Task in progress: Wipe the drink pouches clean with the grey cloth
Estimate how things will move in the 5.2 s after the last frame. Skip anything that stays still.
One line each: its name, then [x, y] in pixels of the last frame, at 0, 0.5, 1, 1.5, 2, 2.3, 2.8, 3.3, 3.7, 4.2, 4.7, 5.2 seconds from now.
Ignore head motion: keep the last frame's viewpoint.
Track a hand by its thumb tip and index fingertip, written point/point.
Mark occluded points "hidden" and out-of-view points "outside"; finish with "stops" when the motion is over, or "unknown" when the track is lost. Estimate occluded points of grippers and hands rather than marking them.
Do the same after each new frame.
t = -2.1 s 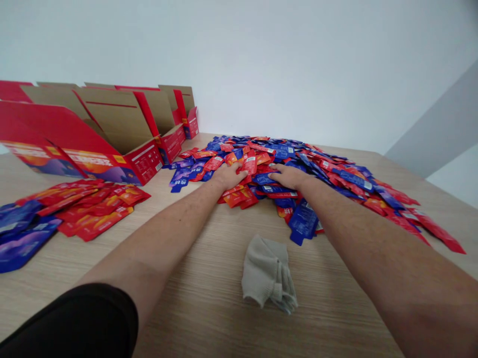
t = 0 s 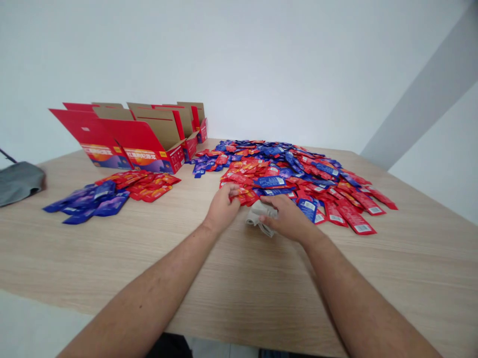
left hand: [234, 199]/[239, 188] [244, 218]/[248, 212] [254, 213]/[253, 209] [259, 228]/[253, 208] [260, 219]/[255, 205] [263, 237]/[258, 207] [261, 226]/[256, 205] [262, 226]/[264, 211] [262, 225]/[265, 209] [266, 222]/[266, 205] [264, 228]/[261, 211] [229, 203]/[231, 191]
right hand: [259, 217]/[259, 199] [265, 222]/[260, 215] [261, 223]/[256, 218] [252, 227]/[252, 221] [258, 230]/[253, 219] [253, 223]/[252, 218] [255, 231]/[251, 219] [259, 220]/[265, 212] [258, 221]/[271, 199] [261, 216]/[275, 199] [258, 220]/[260, 215] [264, 210]/[266, 211]

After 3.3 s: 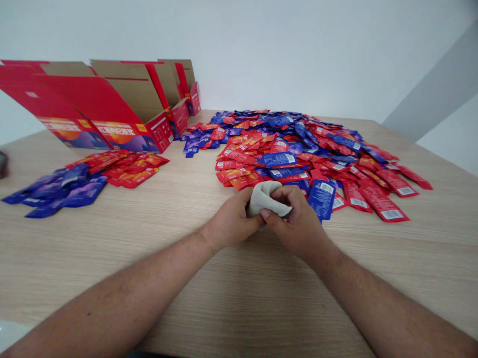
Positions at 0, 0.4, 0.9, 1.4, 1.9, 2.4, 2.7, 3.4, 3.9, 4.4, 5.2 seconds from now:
grey cloth: [267, 200] [268, 200] [265, 197] [266, 201] [274, 210] [273, 212] [272, 212] [273, 213] [274, 213] [274, 212] [260, 209]
red drink pouch: hidden hidden hidden hidden [232, 165] [232, 165] [231, 165] [223, 156] [239, 172] [235, 198] [248, 226]
left hand: [267, 216]/[270, 197] [268, 215]/[271, 195] [273, 212]/[272, 189] [269, 218]/[265, 196] [226, 186]/[229, 173] [218, 174]/[221, 175] [220, 182]/[225, 170] [211, 164]/[211, 166] [233, 182]/[238, 174] [227, 183]/[250, 180] [248, 189]/[261, 200]
right hand: [263, 210]/[272, 199] [262, 210]/[279, 182] [267, 204]/[284, 182] [262, 209]/[265, 202] [270, 196]/[272, 196] [267, 199]/[270, 198] [267, 200]/[270, 199] [267, 202]/[270, 199] [266, 200]/[270, 198] [267, 200]/[271, 198] [266, 215]/[263, 209]

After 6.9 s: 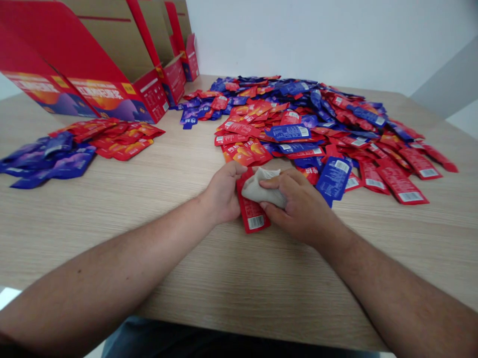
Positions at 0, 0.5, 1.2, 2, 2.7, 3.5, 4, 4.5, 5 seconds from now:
grey cloth: [262, 188] [272, 177] [261, 190] [274, 183] [255, 198] [273, 178] [260, 192] [266, 184] [256, 195]
red drink pouch: [252, 206] [254, 213] [247, 197] [254, 203] [249, 189] [250, 194] [249, 192] [249, 193] [246, 190]
left hand: [251, 169]/[266, 166] [260, 175]/[266, 180] [244, 158]/[268, 173] [262, 174]/[278, 180] [245, 161]/[268, 176] [249, 160]/[272, 176] [243, 157]/[270, 178] [245, 155]/[273, 173] [243, 154]/[273, 170]
right hand: [264, 202]/[259, 184] [268, 189]/[272, 177] [261, 203]/[261, 186] [269, 192]/[271, 177] [260, 208]/[255, 191] [268, 194]/[268, 176] [262, 204]/[259, 187] [264, 201]/[262, 183] [259, 210]/[254, 193]

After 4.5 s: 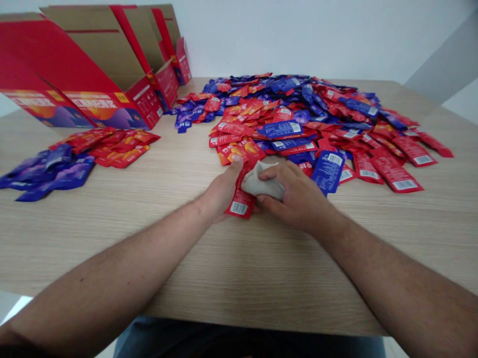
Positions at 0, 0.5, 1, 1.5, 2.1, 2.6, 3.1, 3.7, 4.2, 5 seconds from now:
grey cloth: [261, 182] [251, 193] [251, 193] [257, 184] [258, 182] [267, 174] [264, 176] [258, 183] [266, 175] [260, 181]
right hand: [260, 199]/[257, 181] [256, 208]/[249, 192] [254, 208]/[248, 192] [259, 201]/[253, 184] [262, 195]/[256, 178] [264, 190]/[262, 171] [264, 192]/[261, 173] [262, 197]/[256, 179] [264, 190]/[262, 172] [262, 194]/[257, 176]

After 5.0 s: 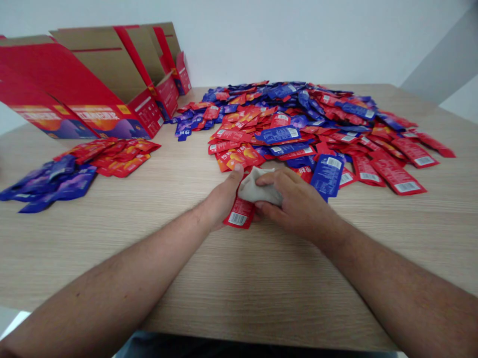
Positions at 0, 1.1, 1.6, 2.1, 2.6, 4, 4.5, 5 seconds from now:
grey cloth: [258, 187] [266, 179] [268, 177] [267, 177] [268, 178] [253, 195] [275, 186] [284, 177]
left hand: [239, 162]/[266, 185] [238, 165]/[265, 189] [239, 166]/[266, 188] [241, 161]/[266, 194] [238, 166]/[260, 184] [239, 167]/[261, 170] [233, 166]/[251, 174] [260, 181]/[255, 172]
right hand: [261, 201]/[256, 183] [265, 195]/[262, 176] [268, 190]/[266, 171] [266, 191]/[264, 172] [266, 194]/[262, 176] [253, 213]/[246, 196] [278, 176]/[264, 179] [278, 176]/[283, 163]

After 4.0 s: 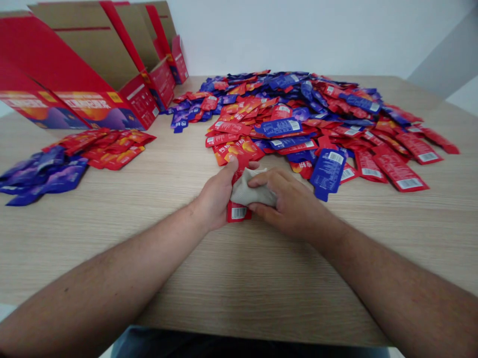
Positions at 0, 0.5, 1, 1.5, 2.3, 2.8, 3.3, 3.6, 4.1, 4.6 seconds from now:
grey cloth: [252, 190] [275, 181] [284, 172] [265, 181] [261, 181] [262, 182] [267, 176] [269, 176] [259, 186] [255, 196]
red drink pouch: [240, 194] [235, 190] [247, 190] [249, 197] [243, 205] [243, 208] [244, 203] [244, 202] [243, 206] [241, 205]
left hand: [237, 160]/[261, 164] [231, 159]/[249, 168] [259, 175]/[254, 166] [242, 165]/[263, 171] [237, 156]/[266, 175] [239, 160]/[266, 179] [239, 156]/[268, 174] [240, 155]/[268, 174] [239, 157]/[267, 172] [243, 161]/[264, 172]
right hand: [251, 208]/[245, 191] [278, 170]/[264, 174] [278, 170]/[284, 157] [261, 193]/[259, 176] [261, 194]/[257, 177] [261, 193]/[258, 176] [264, 190]/[263, 173] [265, 189]/[264, 171] [259, 197]/[255, 179] [256, 210]/[248, 194]

